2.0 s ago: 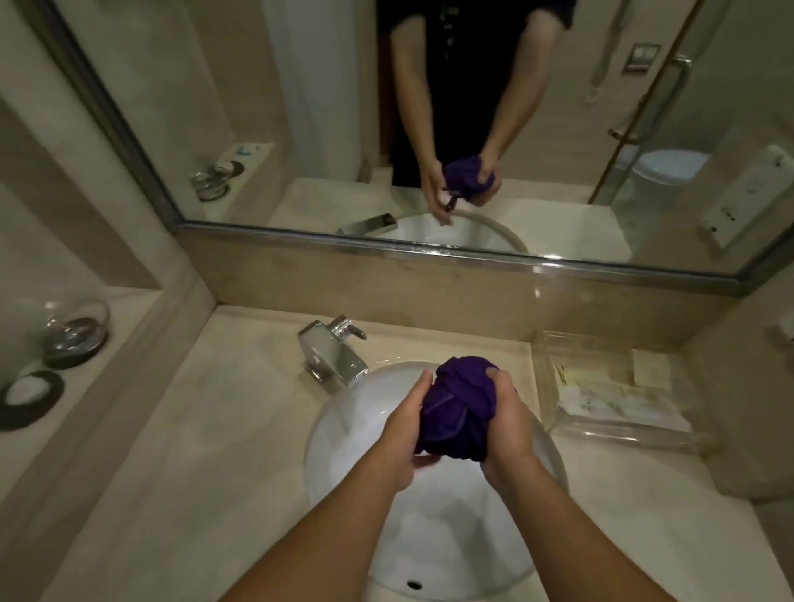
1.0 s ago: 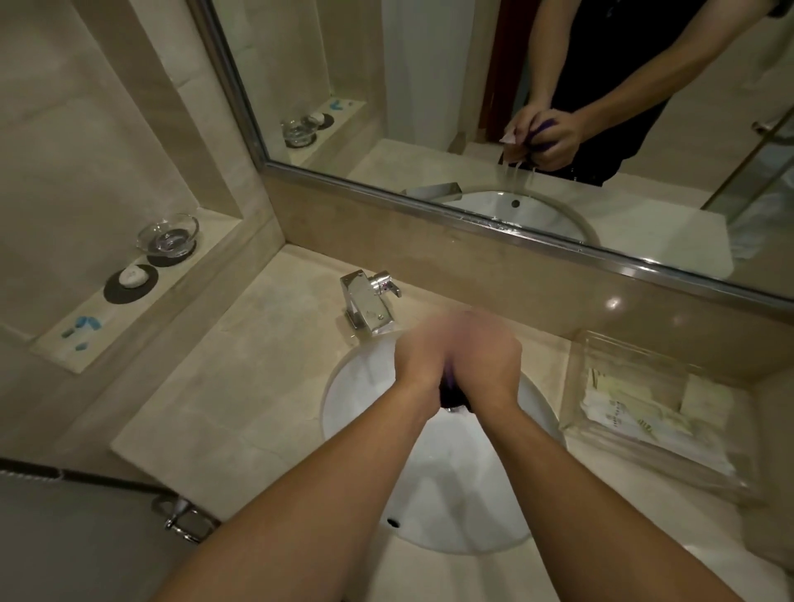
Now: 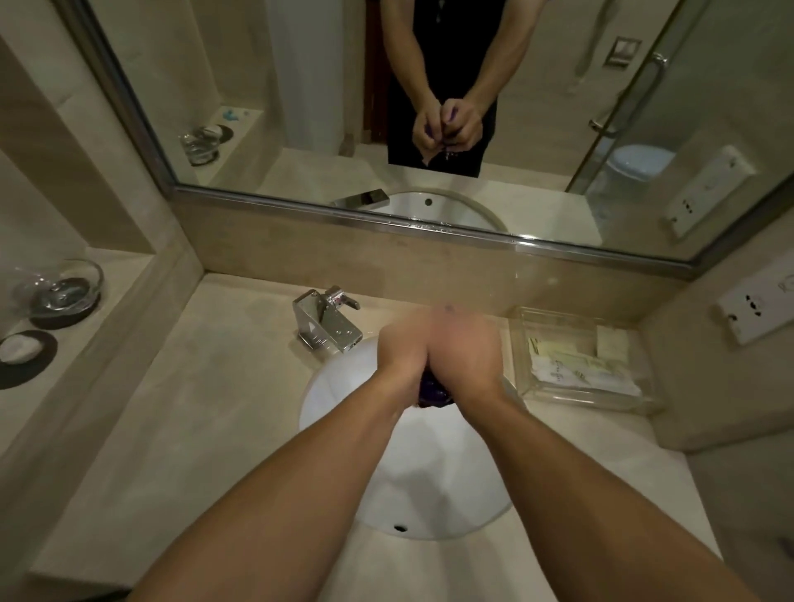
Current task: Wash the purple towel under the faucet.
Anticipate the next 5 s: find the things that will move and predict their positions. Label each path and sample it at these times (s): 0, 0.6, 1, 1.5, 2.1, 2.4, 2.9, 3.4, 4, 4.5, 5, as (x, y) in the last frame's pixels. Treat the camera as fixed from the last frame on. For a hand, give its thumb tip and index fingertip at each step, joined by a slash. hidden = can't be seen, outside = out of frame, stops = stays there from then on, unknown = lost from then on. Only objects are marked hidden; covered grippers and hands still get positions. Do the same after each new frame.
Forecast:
purple towel: (433, 387) (421, 347) (449, 392) (467, 369) (463, 326) (459, 318) (452, 329) (463, 331) (429, 323) (391, 327) (368, 339)
left hand: (432, 323)/(438, 339) (403, 305)/(451, 322) (444, 318)/(462, 342) (452, 323)/(460, 334) (413, 305)/(424, 293) (402, 298)/(411, 279) (437, 335)/(440, 310) (454, 333)/(454, 315) (419, 321)/(411, 302) (385, 330)/(370, 311) (365, 349)/(348, 331)
right hand: (440, 309)/(442, 343) (431, 305)/(424, 309) (460, 314)/(436, 347) (477, 323)/(462, 350) (503, 314)/(499, 301) (510, 319)/(500, 299) (462, 343)/(472, 327) (464, 335)/(489, 329) (439, 328)/(451, 311) (396, 326)/(391, 305) (369, 335)/(360, 314)

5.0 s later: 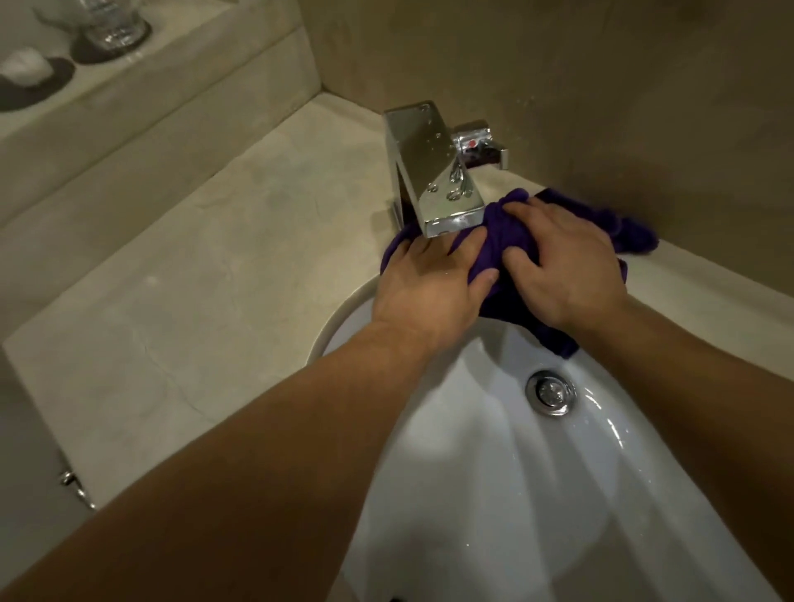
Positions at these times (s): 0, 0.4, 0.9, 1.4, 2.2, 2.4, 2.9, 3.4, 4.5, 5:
purple towel: (502, 254) (464, 267) (407, 286) (390, 346) (739, 280) (728, 291) (704, 299) (582, 246) (336, 287) (466, 383)
left hand: (489, 268)/(474, 228) (445, 279)/(443, 235) (390, 293)/(397, 256) (368, 281)/(380, 273) (699, 294)/(716, 227) (720, 322)/(733, 244) (683, 305)/(702, 253) (554, 261)/(558, 213) (321, 306)/(329, 267) (420, 331)/(414, 295)
right hand: (508, 244)/(508, 206) (467, 259)/(470, 221) (414, 275)/(412, 239) (406, 283)/(390, 287) (761, 293)/outside (730, 326)/(788, 276) (703, 327)/(767, 304) (578, 261)/(625, 228) (347, 298)/(342, 270) (496, 217)/(490, 227)

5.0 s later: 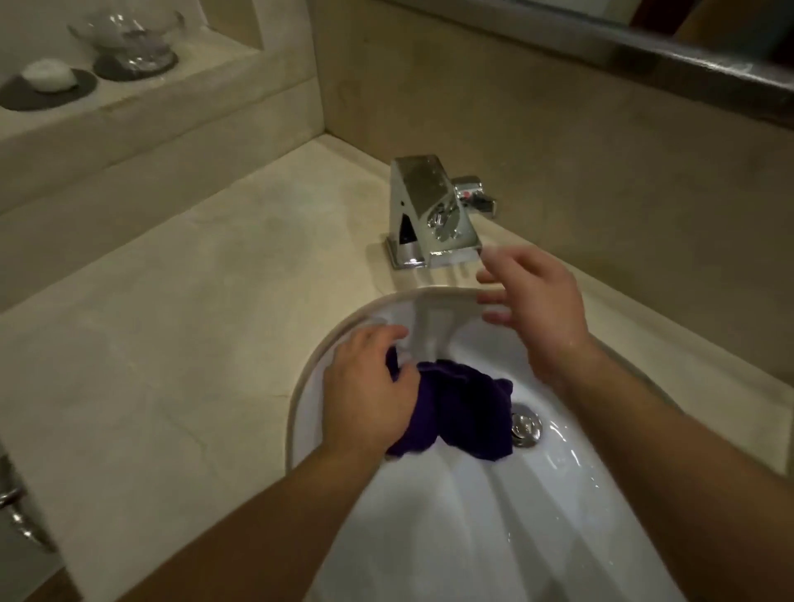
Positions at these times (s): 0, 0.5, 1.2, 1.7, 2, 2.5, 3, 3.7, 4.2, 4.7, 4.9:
purple towel: (449, 407) (449, 410) (439, 383) (441, 372) (443, 372) (451, 407) (441, 385) (443, 414) (443, 385) (422, 357) (423, 351)
left hand: (409, 355)/(404, 321) (408, 397)/(414, 368) (390, 326)/(396, 318) (422, 353)/(419, 350) (424, 385)/(405, 381) (444, 349)/(429, 369) (414, 367)/(411, 347) (433, 344)/(421, 368) (420, 331)/(451, 342) (416, 330)/(419, 348) (408, 331)/(412, 343)
right hand: (486, 256)/(480, 264) (499, 223)/(485, 269) (494, 319)/(464, 351) (434, 362)/(437, 335) (430, 357)/(437, 351) (451, 346)/(449, 349) (457, 353)/(456, 338) (439, 351)/(437, 367) (453, 340)/(432, 344) (442, 334)/(431, 341) (441, 330)/(438, 329)

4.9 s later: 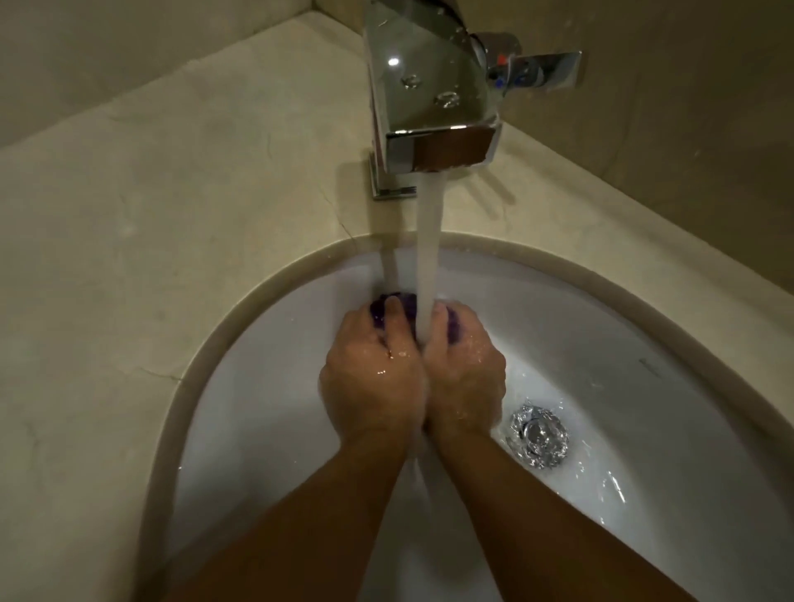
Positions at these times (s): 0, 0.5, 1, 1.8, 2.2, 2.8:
purple towel: (412, 325) (421, 377) (418, 423) (451, 358) (418, 421) (445, 346)
left hand: (390, 295)/(398, 312) (385, 307)/(406, 319) (426, 283)/(442, 292) (416, 281)/(462, 309) (428, 260)/(448, 287) (369, 247)/(426, 270)
right hand: (441, 298)/(438, 296) (446, 316)/(438, 319) (436, 278)/(414, 296) (468, 298)/(452, 298) (434, 273)/(419, 283) (475, 280)/(457, 284)

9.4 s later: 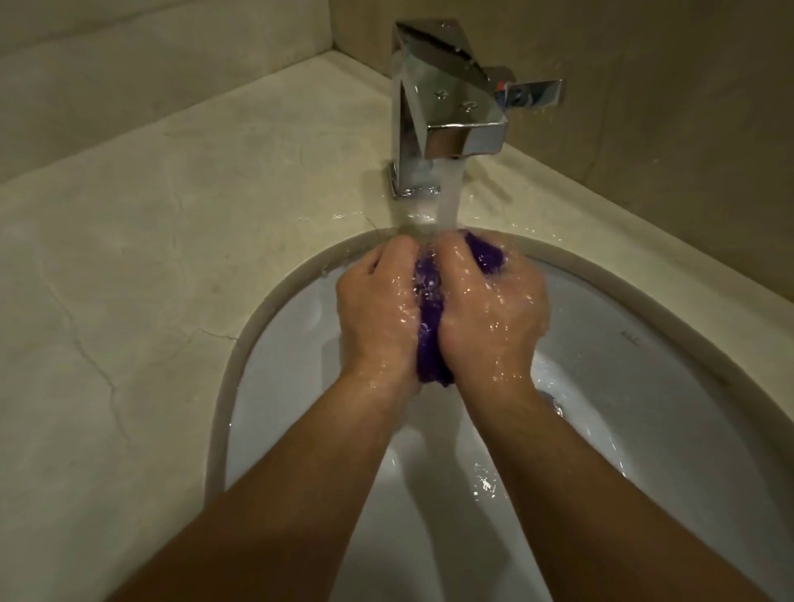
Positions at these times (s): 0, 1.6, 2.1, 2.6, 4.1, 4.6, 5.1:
purple towel: (431, 304) hidden hidden (452, 309) (458, 287) (416, 274) (473, 283)

